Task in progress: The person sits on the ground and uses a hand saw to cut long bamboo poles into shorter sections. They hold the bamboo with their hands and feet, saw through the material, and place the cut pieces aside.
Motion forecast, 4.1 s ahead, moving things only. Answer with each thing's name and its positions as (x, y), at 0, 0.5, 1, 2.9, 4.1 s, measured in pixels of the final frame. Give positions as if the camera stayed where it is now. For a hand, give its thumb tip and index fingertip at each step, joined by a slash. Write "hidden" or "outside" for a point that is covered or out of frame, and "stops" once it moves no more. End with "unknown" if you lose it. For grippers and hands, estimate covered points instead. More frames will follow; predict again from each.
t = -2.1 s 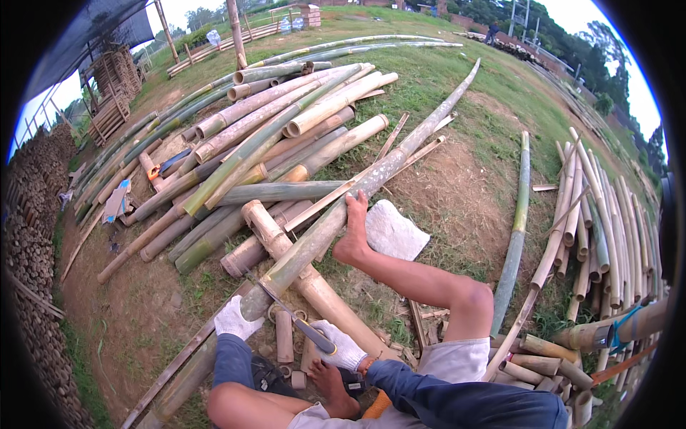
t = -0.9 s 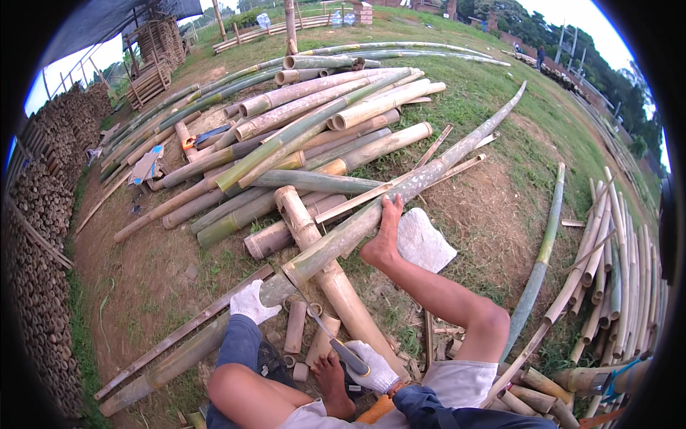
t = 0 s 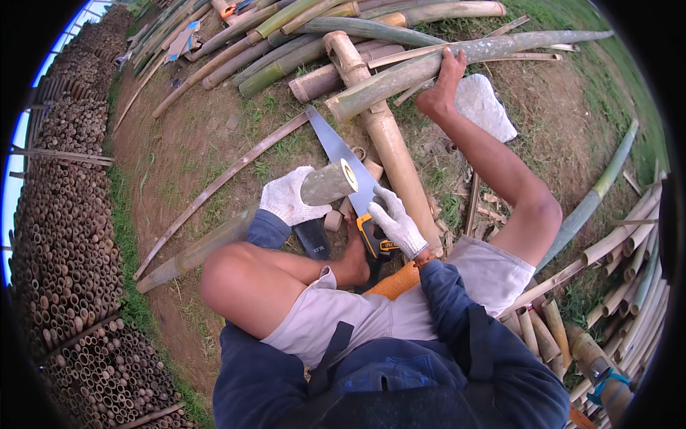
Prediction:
hand saw with yellow and black handle: (348, 177) (312, 186) stops
short grey-brown bamboo section: (238, 228) (236, 257) (242, 265) (264, 365) (251, 365)
left hand: (353, 239)/(351, 206) (345, 234)/(335, 204) (202, 269)/(210, 274) (275, 414)/(282, 402) (258, 304)/(240, 310)
right hand: (370, 209)/(376, 190) (361, 213)/(369, 198) (376, 226)/(382, 213) (224, 247)/(222, 236) (647, 173)/(635, 137)

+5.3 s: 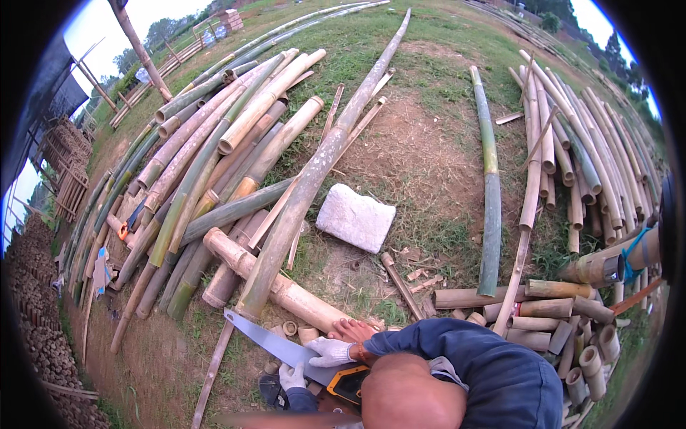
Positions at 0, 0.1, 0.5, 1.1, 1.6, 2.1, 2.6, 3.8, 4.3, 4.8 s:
hand saw with yellow and black handle: (295, 356) (293, 357) (280, 343) (421, 225) (436, 231) stops
long mottled grey-green bamboo pole: (327, 156) (327, 156) (327, 156) (327, 157) (341, 180) (295, 244) (287, 246) (258, 300) (261, 313) (253, 334)
left hand: (301, 363)/(293, 360) (301, 366)/(297, 362) (284, 360)/(282, 353) (274, 300)/(250, 275) (294, 341)/(267, 317) outside/(205, 419) (255, 348)/(234, 312) (234, 411)/(204, 384) (263, 347)/(240, 325) (242, 408)/(222, 397)
right hand: (309, 363)/(304, 346) (309, 362)/(305, 346) (321, 358)/(311, 341) (424, 242)/(422, 228) (411, 250)/(418, 237) (399, 276)/(403, 263) (388, 288)/(391, 274) (353, 324)/(360, 309) (327, 333)/(343, 314) (332, 330)/(348, 314)

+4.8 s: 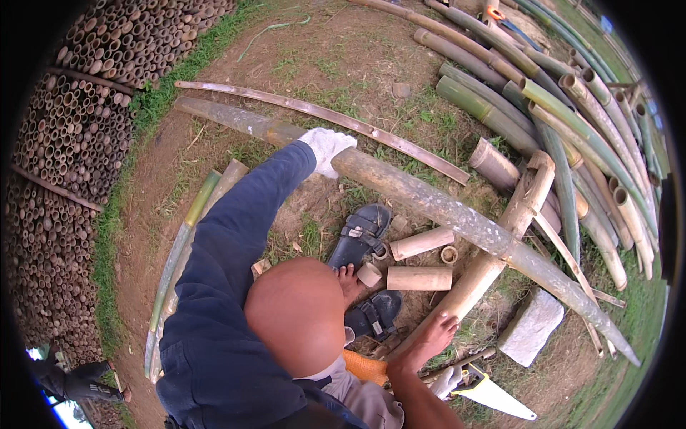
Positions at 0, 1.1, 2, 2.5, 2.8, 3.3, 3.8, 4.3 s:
long mottled grey-green bamboo pole: (445, 209) (414, 199) (414, 199) (499, 250) (503, 254) (502, 249) (491, 241) (458, 230)
long thin split bamboo strip: (327, 115) (358, 130) (333, 153) (368, 172) (379, 176) (352, 161) (342, 160) (318, 147)
left hand: (338, 178)/(350, 150) (403, 166)/(402, 146) (425, 222)/(426, 193) (415, 218)/(431, 188) (440, 237)/(464, 202) (439, 233)/(463, 201) (417, 223)/(439, 191) (447, 227)/(448, 200)
right hand: (447, 314)/(453, 319) (504, 332)/(527, 321) (473, 240)/(489, 217) (495, 303)/(515, 295) (436, 367)/(458, 368) (450, 360)/(459, 367) (454, 362)/(461, 372) (441, 313)/(457, 311)

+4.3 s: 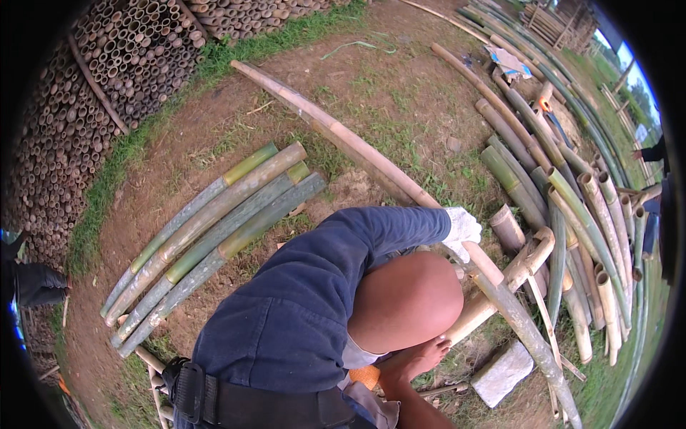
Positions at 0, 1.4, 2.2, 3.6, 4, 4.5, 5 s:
hand saw with yellow and black handle: hidden (512, 322) (509, 305) (500, 328) (479, 349) (495, 303) (509, 282)
long mottled grey-green bamboo pole: (472, 268) (491, 285) (488, 284) (488, 281) (487, 280) (472, 262) (473, 263)
long thin split bamboo strip: (381, 163) (414, 190) (407, 154) (378, 137) stops
left hand: (463, 264)/(468, 243) (456, 252)/(463, 233) (463, 261)/(482, 237) (460, 275)/(477, 247) (460, 274)/(477, 249) stops
right hand: (440, 334)/(449, 339) (441, 327)/(461, 318) (449, 323)/(463, 318) (436, 355)/(462, 353) (400, 387)/(426, 384) (446, 351)/(463, 345) (469, 321)/(480, 318)

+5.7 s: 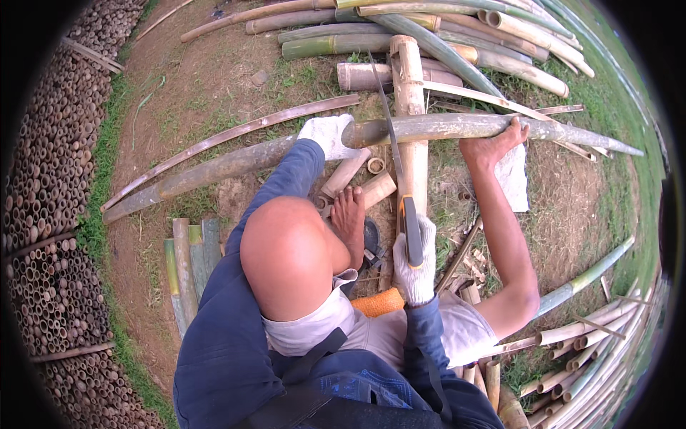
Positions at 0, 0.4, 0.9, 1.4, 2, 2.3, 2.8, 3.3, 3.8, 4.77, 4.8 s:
hand saw with yellow and black handle: (397, 161) (394, 147) (401, 192) (406, 230) (406, 229) (389, 117) (389, 124) (398, 181) (391, 241) (386, 156) (390, 172)
long mottled grey-green bamboo pole: (370, 133) (383, 130) (384, 131) (380, 131) (378, 131) (378, 130) (382, 129) (391, 129) (420, 128) (406, 131) (405, 130)
right hand: (402, 242)/(415, 221) (395, 207)/(409, 184) (400, 246)/(416, 221) (409, 313)/(420, 292) (408, 307)/(418, 285) (394, 183)/(404, 164) (392, 191)/(404, 171) (394, 244)/(409, 223) (385, 291)/(398, 265) (381, 217)/(396, 194) (382, 236)/(399, 211)

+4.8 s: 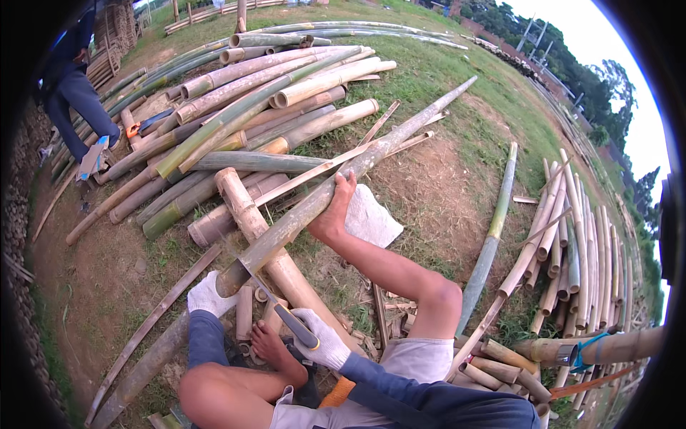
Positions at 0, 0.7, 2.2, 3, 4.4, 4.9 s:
hand saw with yellow and black handle: (268, 293) (296, 318) (283, 305) (254, 275) (294, 309) (262, 275)
long mottled grey-green bamboo pole: (264, 249) (262, 246) (272, 236) (269, 237) (250, 259) (249, 261)
right hand: (298, 342)/(296, 316) (328, 369)/(324, 343) (308, 353)/(306, 326) (275, 320)/(278, 297) (338, 360)/(336, 339) (304, 325)/(300, 307)

